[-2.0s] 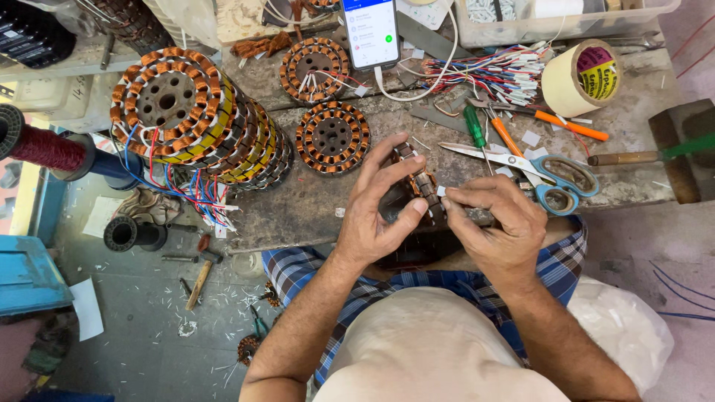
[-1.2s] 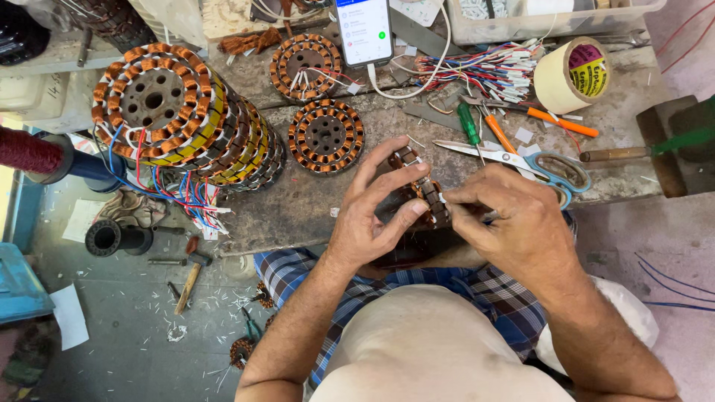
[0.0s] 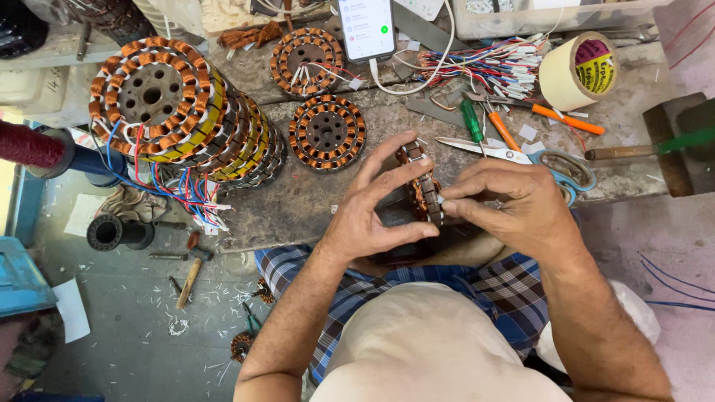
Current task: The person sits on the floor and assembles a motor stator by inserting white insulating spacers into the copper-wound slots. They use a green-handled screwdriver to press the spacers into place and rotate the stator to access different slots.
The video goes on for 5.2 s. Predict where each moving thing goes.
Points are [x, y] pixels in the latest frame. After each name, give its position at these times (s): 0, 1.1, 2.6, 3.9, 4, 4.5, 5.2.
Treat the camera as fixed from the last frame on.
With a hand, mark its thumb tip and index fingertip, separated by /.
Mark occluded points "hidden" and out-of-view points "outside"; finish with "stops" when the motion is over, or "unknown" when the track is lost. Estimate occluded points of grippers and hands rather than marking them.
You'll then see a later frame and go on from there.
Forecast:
green-handled screwdriver: [475, 130] [475, 130] [475, 130] [475, 130] [478, 138] [493, 131] [532, 213]
left hand: [431, 234]/[426, 165] [429, 235]/[430, 170] [420, 224]/[425, 171] [433, 237]/[420, 162] [429, 233]/[425, 165] [416, 221]/[423, 167] [422, 213]/[426, 163]
right hand: [452, 207]/[448, 194] [451, 209]/[451, 197] [448, 203]/[449, 190] [502, 173]/[510, 159] [488, 174]/[501, 155] [493, 171]/[502, 143] [474, 211]/[500, 190]

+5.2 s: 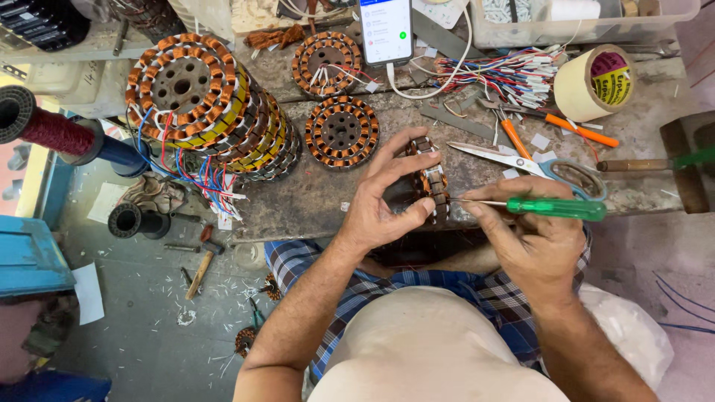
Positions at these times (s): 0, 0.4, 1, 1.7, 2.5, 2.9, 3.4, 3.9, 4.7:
green-handled screwdriver: [536, 207] [532, 205] [537, 179] [530, 208] [535, 228] [530, 187] [525, 190] [537, 155] [539, 162]
left hand: [429, 208]/[435, 159] [430, 205]/[437, 159] [429, 199]/[438, 157] [427, 196]/[437, 156] [438, 214]/[419, 190] [442, 221]/[426, 193] [448, 222]/[423, 193] stops
right hand: [481, 208]/[507, 187] [470, 202]/[500, 189] [473, 190]/[513, 174] [470, 195]/[513, 192] [475, 204]/[519, 203] [473, 184]/[513, 170] [465, 188]/[494, 177] [476, 174]/[513, 143] [476, 177]/[510, 147]

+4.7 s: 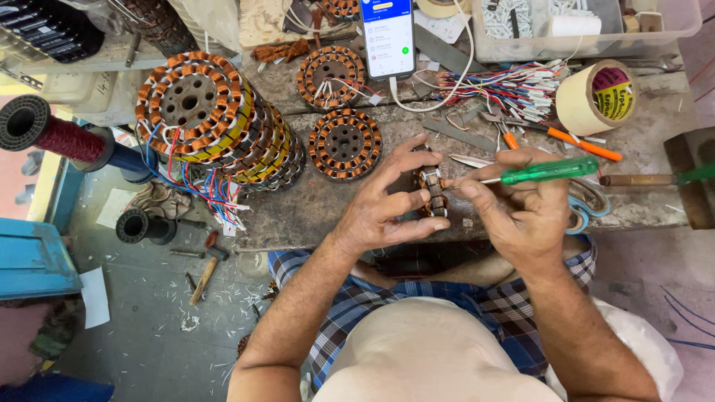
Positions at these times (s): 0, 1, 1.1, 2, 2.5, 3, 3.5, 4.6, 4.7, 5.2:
copper-wound motor stator: [431, 188] [430, 192] [429, 193] [430, 206] [425, 198] [431, 192] [424, 179] [424, 177] [425, 177] [424, 186]
green-handled screwdriver: [530, 174] [489, 147] [517, 172] [477, 166] [477, 161] [467, 178] [461, 177] stops
left hand: [446, 231]/[420, 200] [444, 235]/[422, 166] [442, 237]/[425, 162] [441, 254]/[434, 187] [438, 239]/[424, 172] [444, 237]/[425, 202] [430, 227]/[412, 187] [434, 220]/[415, 164] [434, 222]/[415, 164] [435, 233]/[418, 169]
right hand: [472, 187]/[505, 158] [471, 181]/[476, 158] [475, 177]/[478, 163] [451, 208]/[457, 196] [463, 180]/[457, 165] [467, 190]/[470, 169] [677, 336]/[683, 330] [599, 348]/[599, 348] [604, 353]/[605, 352] [618, 330]/[617, 324]

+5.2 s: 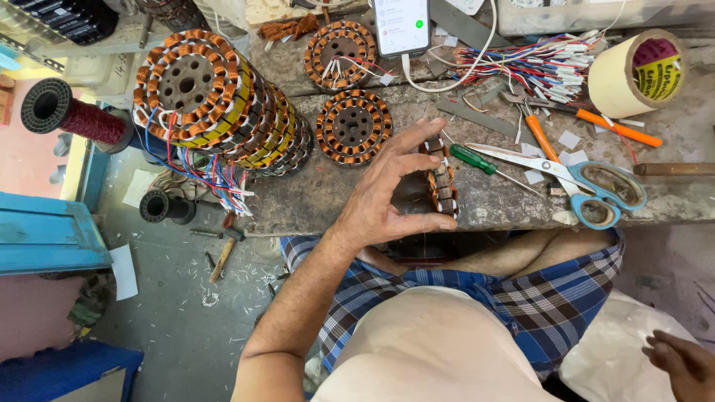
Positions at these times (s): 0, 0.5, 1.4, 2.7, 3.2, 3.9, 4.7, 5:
copper-wound motor stator: [441, 179] [447, 191] [443, 201] [442, 204] [444, 205] [443, 204] [446, 196] [448, 195]
white insulating spacer: hidden [538, 237] [483, 209] [460, 208] [462, 208] [460, 207] [460, 198] [460, 196]
left hand: [452, 229]/[435, 160] [459, 236]/[450, 171] [434, 210]/[450, 179] [436, 216]/[447, 185] [438, 216]/[448, 185] [437, 215]/[448, 184] [440, 207]/[448, 174] [444, 217]/[451, 174]
right hand: [652, 333]/[652, 326] [546, 237]/[543, 227] [490, 217]/[497, 203] [470, 218]/[465, 202] [470, 217]/[462, 198] [468, 217]/[461, 198] [469, 207]/[464, 189] [474, 205]/[466, 188]

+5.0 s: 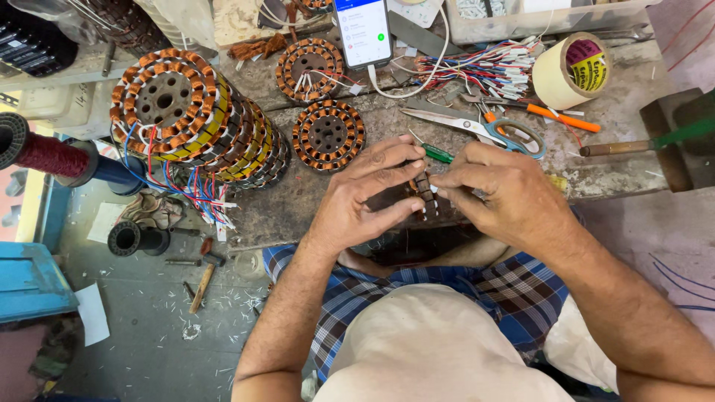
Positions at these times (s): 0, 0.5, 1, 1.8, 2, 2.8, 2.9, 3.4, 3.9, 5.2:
white insulating spacer: [433, 189] hidden hidden [432, 193] [433, 195] [438, 200] [439, 199] [447, 195] [436, 199] [442, 199]
left hand: [422, 209]/[423, 168] [421, 211]/[423, 168] [421, 211]/[423, 167] [423, 222]/[424, 174] [423, 224]/[423, 175] [417, 207]/[422, 177] [416, 207]/[421, 177] [414, 211]/[420, 181] [415, 211]/[420, 182] [421, 210]/[426, 180]
right hand: [446, 195]/[438, 181] [447, 197]/[436, 183] [438, 197]/[438, 186] [445, 201]/[444, 190] [446, 203]/[445, 192] [451, 211]/[448, 195] [449, 214]/[446, 193] [453, 202]/[454, 184] [451, 209]/[441, 191] [456, 207]/[440, 193]

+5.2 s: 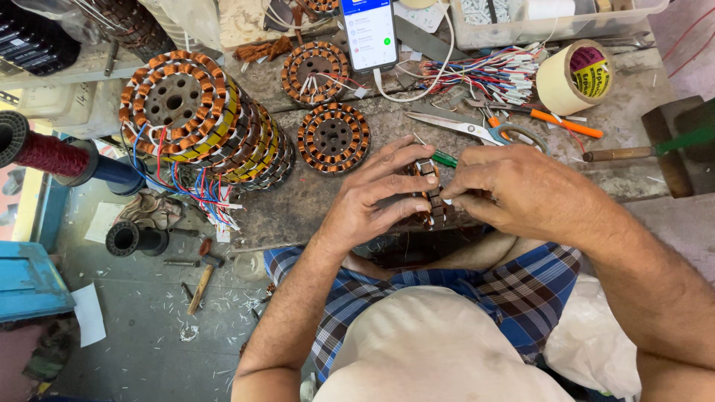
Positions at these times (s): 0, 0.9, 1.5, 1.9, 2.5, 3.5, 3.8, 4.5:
left hand: [426, 212]/[432, 182] [425, 210]/[430, 181] [424, 209]/[425, 171] [427, 211]/[428, 172] [427, 213]/[426, 165] [430, 208]/[424, 161] [429, 210]/[428, 162] [428, 224]/[430, 174]
right hand: [461, 209]/[446, 195] [458, 206]/[445, 196] [458, 206]/[447, 193] [456, 209]/[448, 196] [451, 200]/[445, 186] [453, 204]/[447, 186] [451, 201]/[445, 186] [447, 211]/[445, 200]

